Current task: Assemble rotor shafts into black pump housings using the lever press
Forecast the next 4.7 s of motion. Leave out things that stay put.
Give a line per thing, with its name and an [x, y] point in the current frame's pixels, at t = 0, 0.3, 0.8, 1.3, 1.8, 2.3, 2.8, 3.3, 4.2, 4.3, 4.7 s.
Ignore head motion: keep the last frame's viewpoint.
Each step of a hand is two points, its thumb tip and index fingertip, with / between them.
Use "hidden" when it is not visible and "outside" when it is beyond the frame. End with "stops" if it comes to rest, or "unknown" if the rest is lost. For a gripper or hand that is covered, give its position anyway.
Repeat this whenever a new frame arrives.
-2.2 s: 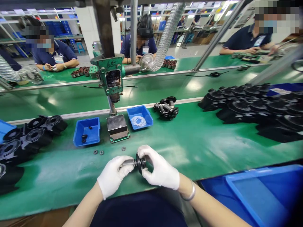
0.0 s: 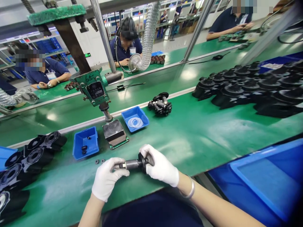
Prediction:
rotor shaft with black impeller: [136, 164] [134, 163] [128, 162] [129, 155] [127, 155] [128, 154] [131, 157] [139, 155] [141, 159] [141, 160] [152, 152]
small dark washer: [121, 166] [118, 165] [118, 159] [118, 154] [117, 155] [119, 152] [120, 157] [127, 154] [127, 157] [128, 156] [139, 147]
black pump housing: [9, 203] [9, 203] [9, 203] [9, 203] [9, 203] outside [66, 189] [131, 164] stops
left hand: [126, 170]/[124, 163] [120, 166]/[121, 159] [115, 160]/[114, 150] [105, 167]/[105, 158] [77, 172]/[83, 162] [11, 204]/outside [71, 191]/[65, 188] [108, 177]/[101, 156] [124, 163]/[122, 153] [127, 164]/[129, 158] [128, 167]/[123, 145]
right hand: [146, 167]/[144, 157] [148, 169]/[144, 161] [137, 165]/[138, 157] [133, 158]/[137, 150] [131, 155]/[134, 150] [131, 153]/[135, 148] [135, 159]/[140, 151] [145, 160]/[150, 151] [155, 170]/[156, 165] [153, 170]/[155, 165] [159, 156]/[162, 147]

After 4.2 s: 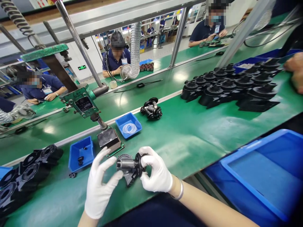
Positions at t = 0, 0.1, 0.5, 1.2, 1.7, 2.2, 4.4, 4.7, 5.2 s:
rotor shaft with black impeller: [132, 165] [132, 165] [141, 156] [145, 152] [142, 153] [139, 156] hidden [132, 158] [134, 156]
small dark washer: [119, 164] [120, 162] [130, 153] [136, 148] [134, 149] [131, 152] hidden [125, 153] [126, 151]
black pump housing: [127, 170] [127, 170] [127, 169] [112, 170] [115, 169] [89, 185] hidden hidden hidden
left hand: [116, 170]/[114, 160] [120, 170]/[120, 164] [123, 174]/[117, 152] [105, 176]/[115, 160] [122, 168]/[120, 166] [122, 168]/[113, 165] [122, 173]/[118, 169] stops
right hand: [146, 174]/[145, 168] [144, 174]/[144, 168] [148, 159]/[151, 150] [154, 155]/[152, 148] [150, 154]/[147, 148] [144, 156]/[142, 149] unknown

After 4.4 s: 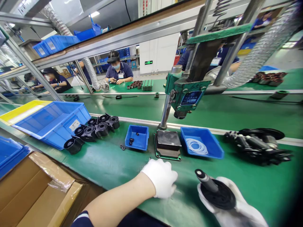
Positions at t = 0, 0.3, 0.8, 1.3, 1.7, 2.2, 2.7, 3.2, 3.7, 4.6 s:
rotor shaft with black impeller: hidden [209, 187] [212, 187] [215, 192] [220, 202] [223, 206] [223, 209] [220, 214] [220, 215] [191, 183]
small dark washer: hidden [196, 172] [199, 173] [201, 177] [197, 185] [197, 188] hidden hidden hidden hidden
black pump housing: hidden hidden hidden hidden [161, 180] [162, 177] [174, 181] [195, 199] [192, 199] [188, 188]
left hand: [178, 187]/[170, 179] [177, 186]/[170, 178] [177, 185]/[169, 177] [177, 184]/[170, 179] [149, 157]/[157, 161] [149, 155]/[156, 157] [158, 160]/[166, 163] [185, 186]/[192, 183] [181, 186]/[187, 183] [179, 168]/[178, 160]

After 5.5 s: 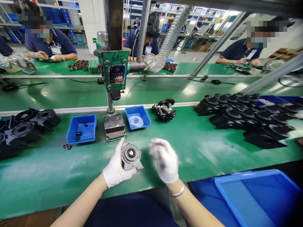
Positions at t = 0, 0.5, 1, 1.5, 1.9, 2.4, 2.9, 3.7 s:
rotor shaft with black impeller: [131, 153] [132, 152] [130, 152] [131, 152] [133, 148] [135, 146] [126, 148] [125, 151]
left hand: [135, 170]/[123, 138] [135, 168]/[123, 140] [135, 170]/[125, 143] [127, 158]/[127, 145] [137, 163]/[127, 140] [137, 160]/[127, 138] [129, 162]/[117, 139] [119, 158]/[116, 139]
right hand: [157, 147]/[148, 142] [145, 155]/[138, 146] [156, 148]/[151, 142] [137, 158]/[132, 146] [141, 152]/[135, 141] [143, 147]/[137, 139] [137, 123]/[136, 122] [137, 134]/[135, 134]

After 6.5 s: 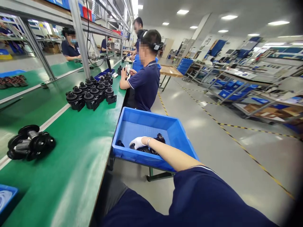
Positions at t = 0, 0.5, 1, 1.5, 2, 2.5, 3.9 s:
black pump cover with spout: [134, 146] [111, 134] [54, 195] outside outside outside hidden
right hand: [134, 148]/[134, 145] [116, 133]/[113, 128] [73, 173]/[53, 175] outside outside outside unknown

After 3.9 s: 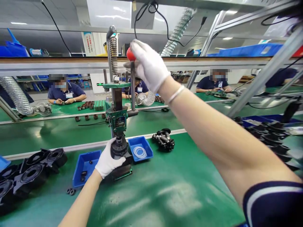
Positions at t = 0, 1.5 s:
black pump housing: [119, 153] [119, 162]
black pump cover with spout: [119, 146] [119, 153]
press lever with red knob: [133, 85] [157, 103]
left hand: [124, 157]/[117, 139] [123, 169]/[117, 147]
right hand: [144, 43]/[133, 47] [180, 130]/[179, 108]

